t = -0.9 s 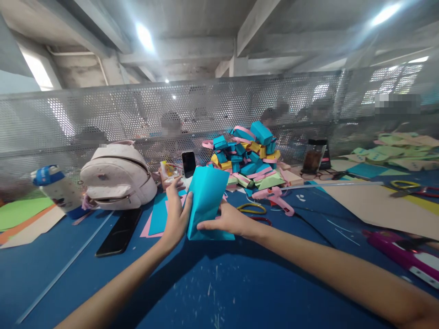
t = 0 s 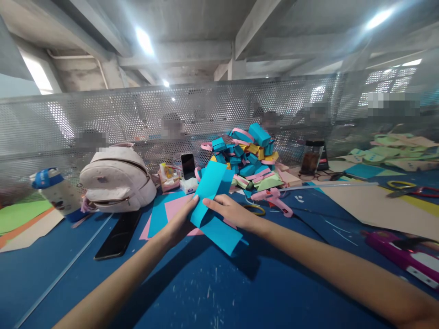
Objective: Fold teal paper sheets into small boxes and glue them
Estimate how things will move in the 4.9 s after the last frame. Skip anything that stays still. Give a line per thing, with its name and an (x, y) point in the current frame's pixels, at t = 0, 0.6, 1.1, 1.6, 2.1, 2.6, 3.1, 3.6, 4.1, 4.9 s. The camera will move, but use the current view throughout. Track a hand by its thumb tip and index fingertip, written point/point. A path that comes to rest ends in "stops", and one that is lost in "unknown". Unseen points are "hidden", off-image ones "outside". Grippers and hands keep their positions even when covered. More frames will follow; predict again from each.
creased teal paper sheet: (213, 203) (214, 223) (208, 230) (206, 223) (204, 220) (202, 217) (198, 211) (201, 226) stops
left hand: (201, 194)/(211, 195) (199, 199)/(200, 187) (179, 263)/(201, 249) (187, 245)/(196, 240) (188, 244)/(194, 242) (193, 238)/(196, 239) (192, 237)/(188, 241) (190, 236)/(182, 210) (195, 243)/(196, 230) (195, 243)/(191, 240)
right hand: (201, 201)/(206, 213) (201, 226)/(208, 233) (236, 246)/(216, 238) (225, 237)/(221, 235) (226, 237)/(221, 236) (223, 231)/(220, 235) (219, 227)/(220, 227) (218, 234)/(213, 222) (219, 234)/(214, 224) (218, 234)/(216, 231)

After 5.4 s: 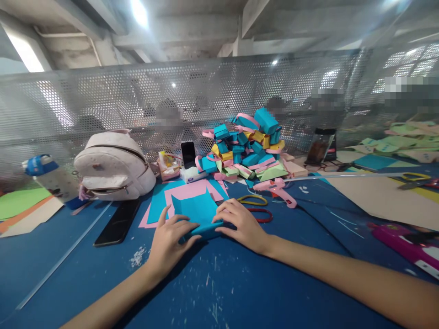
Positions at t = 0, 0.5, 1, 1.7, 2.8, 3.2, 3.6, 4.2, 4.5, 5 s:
creased teal paper sheet: (198, 214) (197, 214) (200, 214) (199, 215) (197, 215) (199, 216) (199, 215) (198, 216) (200, 218) (203, 221)
left hand: (200, 234)/(199, 227) (202, 236)/(202, 230) (202, 236)/(200, 234) (198, 235)/(197, 235) (197, 237)/(193, 239) (195, 235)/(191, 238) (199, 234)/(200, 235) (202, 238)/(202, 246) (203, 240)/(206, 248) (200, 247)/(195, 257)
right hand: (215, 228)/(214, 223) (214, 232)/(208, 228) (214, 230)/(212, 226) (216, 229)/(215, 223) (217, 227)/(219, 228) (218, 227)/(220, 228) (215, 230)/(216, 228) (213, 239)/(211, 238) (213, 240)/(215, 244) (217, 247)/(220, 245)

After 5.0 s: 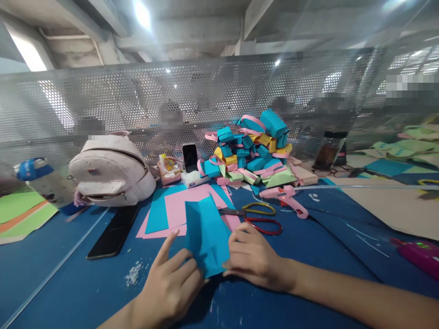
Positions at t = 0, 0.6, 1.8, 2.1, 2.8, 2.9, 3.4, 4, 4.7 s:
left hand: (205, 270)/(198, 281) (215, 279)/(210, 290) (202, 269)/(200, 279) (198, 277)/(200, 287) (199, 286)/(197, 284) (199, 287)/(197, 284) (207, 288)/(211, 282) (201, 288)/(200, 286) (210, 295)/(216, 280)
right hand: (224, 272)/(227, 267) (221, 269)/(229, 280) (223, 273)/(225, 278) (225, 277)/(226, 283) (231, 282)/(232, 279) (231, 284)/(233, 279) (227, 283)/(224, 280) (223, 289)/(226, 280) (222, 281)/(218, 279)

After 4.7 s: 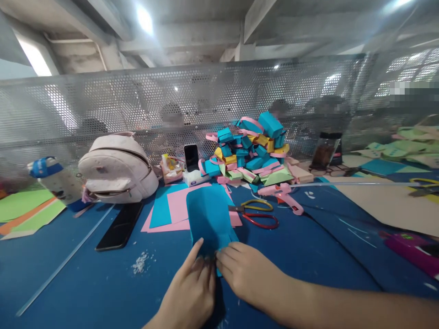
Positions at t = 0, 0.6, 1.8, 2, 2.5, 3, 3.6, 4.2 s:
creased teal paper sheet: (211, 226) (214, 229) (211, 224) (210, 224) (210, 226) (210, 231) (213, 235) (213, 243)
left hand: (211, 277)/(216, 265) (205, 275)/(207, 277) (210, 264)/(210, 260) (209, 263)/(208, 259) (212, 270)/(214, 264) (215, 281)/(221, 265) (214, 287)/(218, 268) (222, 283)/(224, 266)
right hand: (221, 268)/(218, 266) (227, 264)/(227, 268) (226, 245)/(225, 249) (225, 246)/(226, 252) (225, 256)/(228, 261) (225, 277)/(218, 264) (235, 279)/(233, 275) (249, 274)/(232, 260)

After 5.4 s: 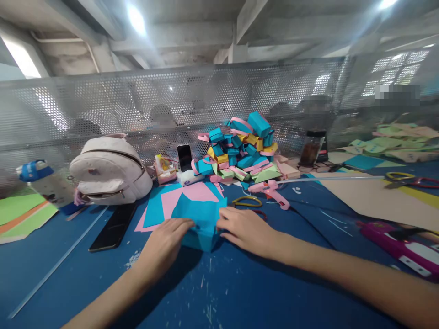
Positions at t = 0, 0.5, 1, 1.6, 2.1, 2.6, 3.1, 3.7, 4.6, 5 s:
creased teal paper sheet: (200, 220) (201, 221) (195, 215) (194, 230) (200, 233) (198, 231) (195, 229) (188, 217) (197, 228) (197, 225)
left hand: (185, 232)/(197, 226) (203, 235)/(205, 239) (209, 248)/(209, 253) (205, 272)/(214, 255) (197, 279)/(204, 268) (196, 280)/(207, 265) (191, 273)/(194, 272) (186, 251)/(189, 256) (192, 249)/(185, 239) (195, 253)/(187, 238)
right hand: (223, 234)/(224, 233) (218, 239)/(217, 235) (221, 241)/(223, 242) (225, 276)/(218, 265) (244, 285)/(218, 252) (231, 278)/(216, 256) (235, 274)/(219, 253) (211, 249)/(210, 252) (203, 253)/(210, 233) (198, 250)/(207, 231)

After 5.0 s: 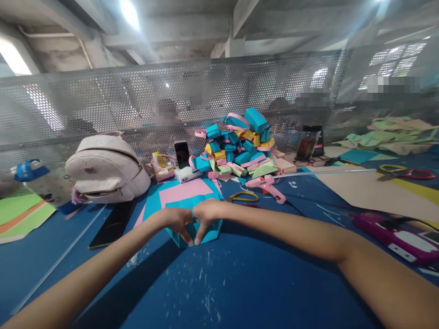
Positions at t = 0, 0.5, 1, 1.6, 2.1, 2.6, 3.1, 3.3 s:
creased teal paper sheet: (194, 221) (195, 222) (195, 221) (193, 216) (193, 209) (200, 201) (184, 208) (189, 209)
left hand: (193, 247)/(184, 233) (184, 251)/(187, 234) (183, 251)/(188, 231) (180, 253)/(188, 255) (184, 238)/(197, 228) (186, 238)/(186, 211) (182, 223)/(185, 228) (186, 225)/(188, 235)
right hand: (196, 244)/(204, 226) (212, 243)/(214, 226) (213, 243)/(212, 227) (221, 246)/(221, 249) (214, 242)/(210, 243) (216, 234)/(199, 232) (213, 225)/(202, 234) (207, 235)/(200, 243)

